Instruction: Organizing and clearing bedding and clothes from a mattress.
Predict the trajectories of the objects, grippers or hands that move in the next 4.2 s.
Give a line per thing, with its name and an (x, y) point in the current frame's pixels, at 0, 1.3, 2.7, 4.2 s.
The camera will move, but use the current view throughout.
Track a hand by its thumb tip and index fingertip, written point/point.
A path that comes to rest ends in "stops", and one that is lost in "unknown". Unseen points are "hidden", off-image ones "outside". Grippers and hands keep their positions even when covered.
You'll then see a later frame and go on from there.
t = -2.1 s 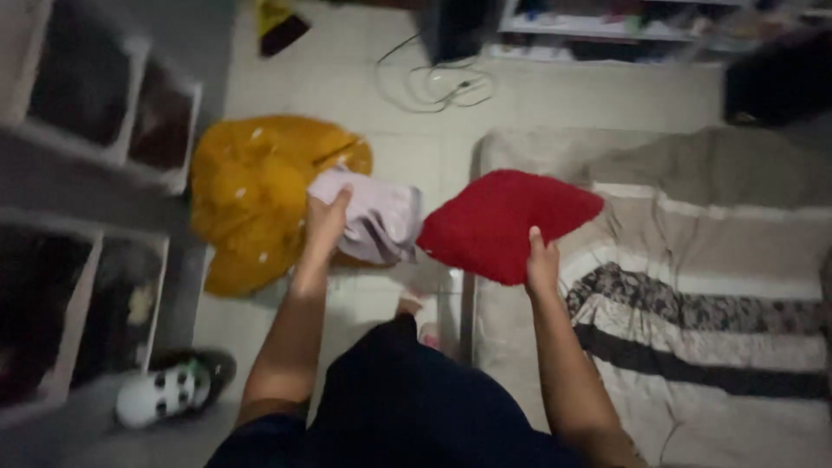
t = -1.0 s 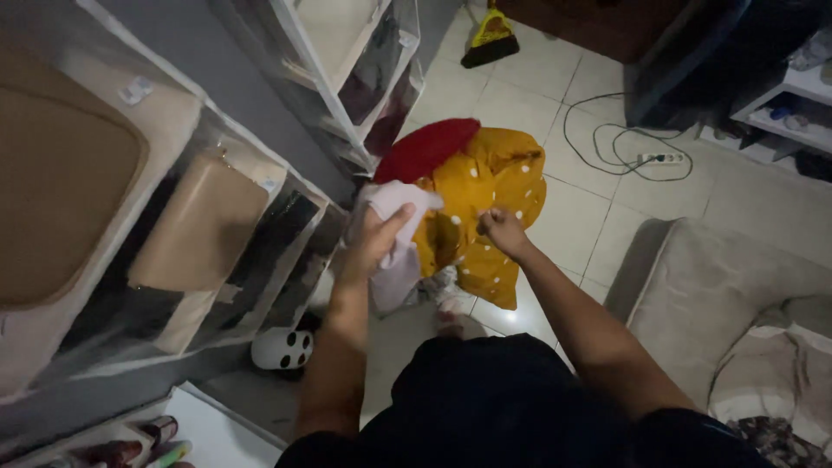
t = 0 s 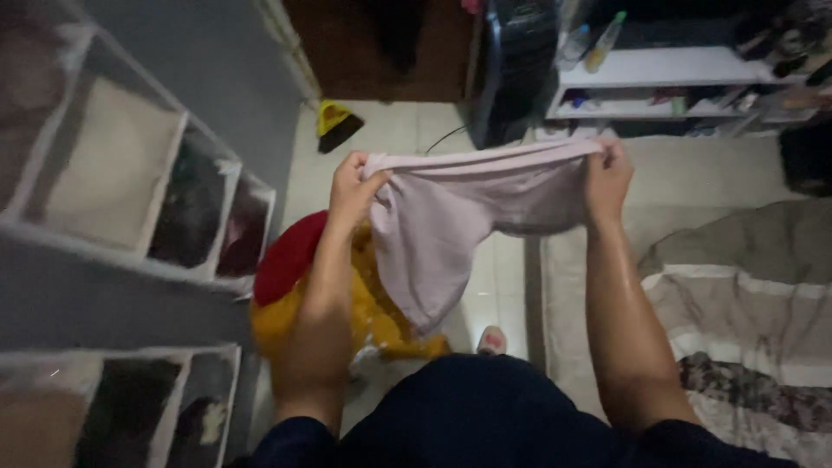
pale lilac cloth: (462, 208) (506, 132) (555, 77) (551, 72)
left hand: (389, 175)/(381, 167) (409, 75)/(408, 73) outside/(567, 1) outside/(549, 13)
right hand: (594, 144)/(591, 143) (621, 114)/(622, 102) (637, 7)/(619, 28) (604, 14)/(596, 27)

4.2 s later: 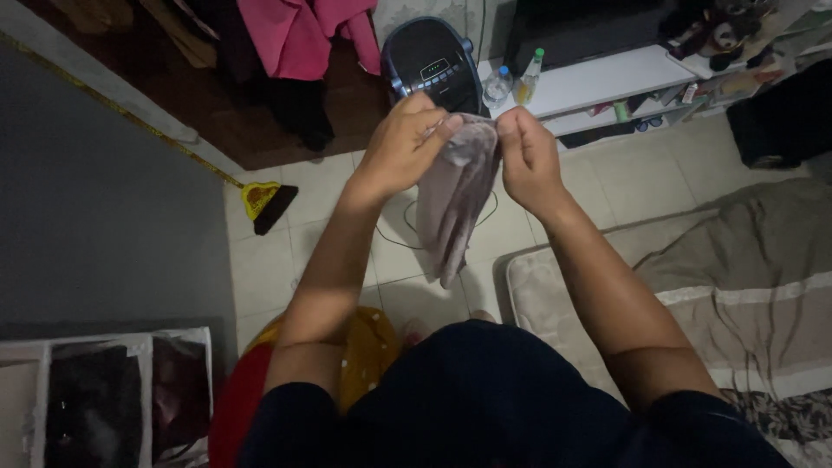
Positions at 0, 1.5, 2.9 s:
pale lilac cloth: (456, 192) (390, 170) (442, 203)
left hand: (457, 120)/(439, 134) (79, 109)/(121, 96) (454, 85)/(445, 101)
right hand: (498, 125)/(494, 137) (545, 138)/(557, 132) (466, 138)/(464, 130)

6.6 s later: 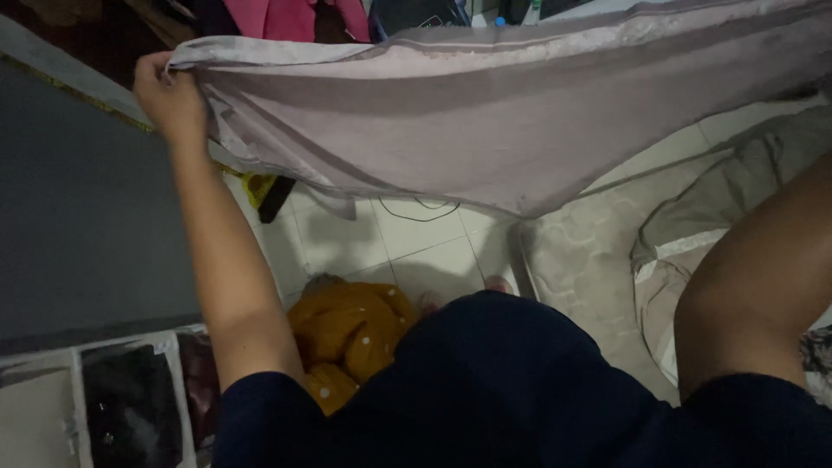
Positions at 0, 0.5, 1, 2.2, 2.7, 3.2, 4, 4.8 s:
pale lilac cloth: (501, 117) (509, 136) (518, 158) (483, 86) (534, 24) (551, 50) (546, 49) (520, 80)
left hand: (180, 58)/(176, 61) (207, 64)/(204, 58) (272, 30)/(271, 24) outside outside outside outside (355, 29)/(347, 27)

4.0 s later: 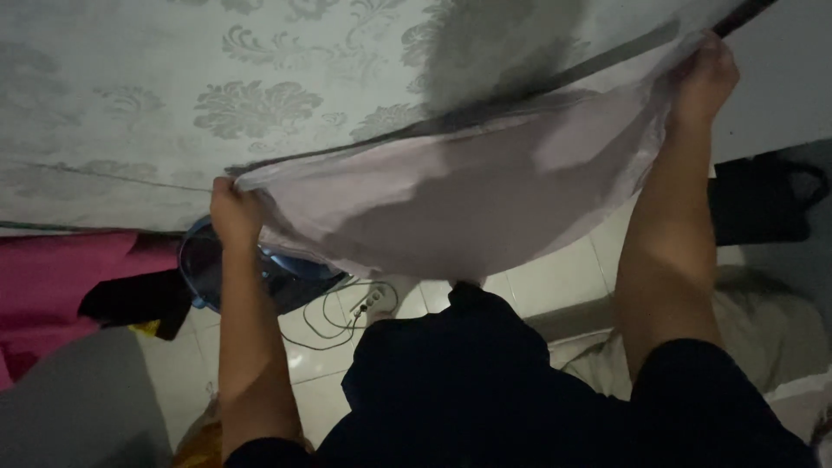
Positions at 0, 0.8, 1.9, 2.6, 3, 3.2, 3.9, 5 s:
pale lilac cloth: (474, 189) (458, 208) (431, 187) stops
left hand: (242, 187)/(237, 183) (272, 213)/(264, 208) (416, 225)/(418, 226) (566, 269)/(554, 275) (680, 290)/(671, 293) (720, 327)/(698, 328) (781, 366)/(768, 363) (799, 237)/(786, 241)
right hand: (708, 42)/(693, 35) (655, 115)/(681, 103) (667, 241)/(671, 234) (767, 431)/(766, 417) outside outside outside outside

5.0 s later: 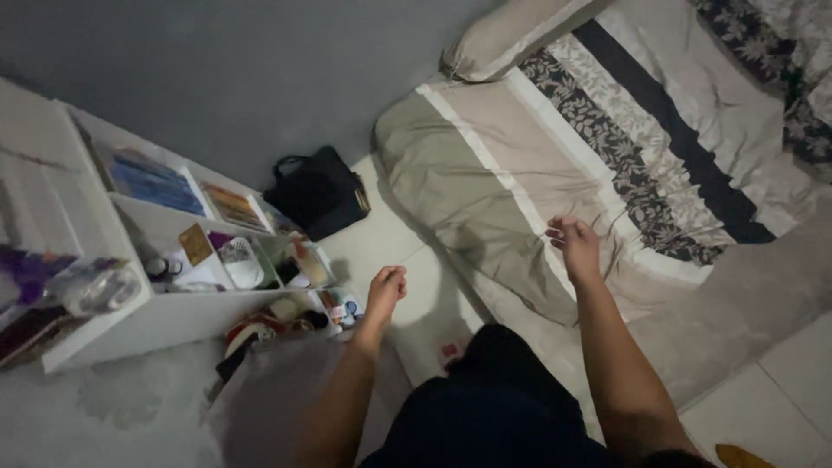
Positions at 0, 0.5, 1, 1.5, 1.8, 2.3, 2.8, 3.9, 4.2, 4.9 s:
beige and olive bolster pillow: (520, 31) (520, 31) (520, 31) (520, 31) (416, 41) (449, 23) (452, 90) (490, 191) (560, 348) outside
left hand: (404, 269)/(406, 272) (360, 226)/(366, 228) (342, 194)/(345, 202) (348, 139)/(351, 148) (359, 105)/(354, 116) (423, 90)/(418, 99) (459, 145)/(455, 156) (468, 210)/(500, 238) (511, 300)/(508, 315) outside
right hand: (566, 219)/(556, 220) (487, 174)/(478, 178) (430, 156)/(425, 162) (439, 137)/(433, 145) (454, 156)/(449, 164) (459, 150)/(455, 154) (428, 176)/(456, 157) (516, 218)/(514, 219) (579, 420)/(555, 408) outside

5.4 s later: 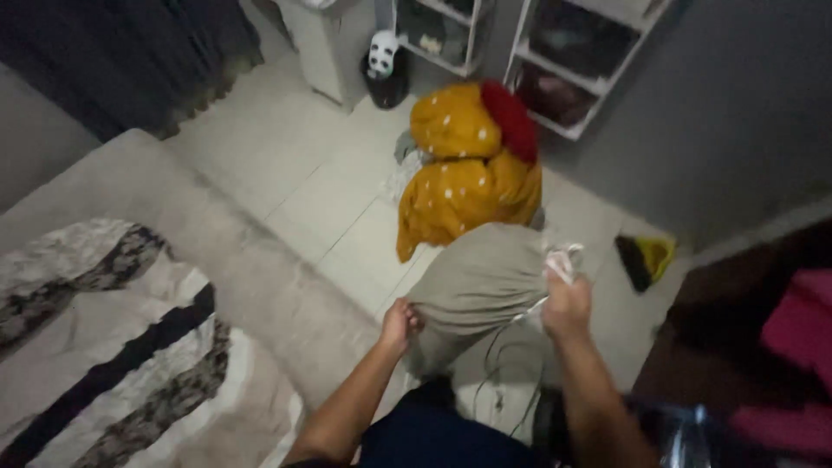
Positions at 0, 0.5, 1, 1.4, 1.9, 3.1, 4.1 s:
beige and olive bolster pillow: (477, 286) (431, 94) (374, 18) outside outside (319, 132) (319, 132)
left hand: (408, 289)/(408, 302) (378, 169)/(378, 176) outside outside outside/(342, 8) (282, 215)/(287, 215) (390, 343)/(393, 336)
right hand: (556, 263)/(549, 267) (481, 49)/(472, 51) outside/(397, 4) outside outside/(416, 7) (259, 129)/(268, 135) (303, 307)/(316, 304)

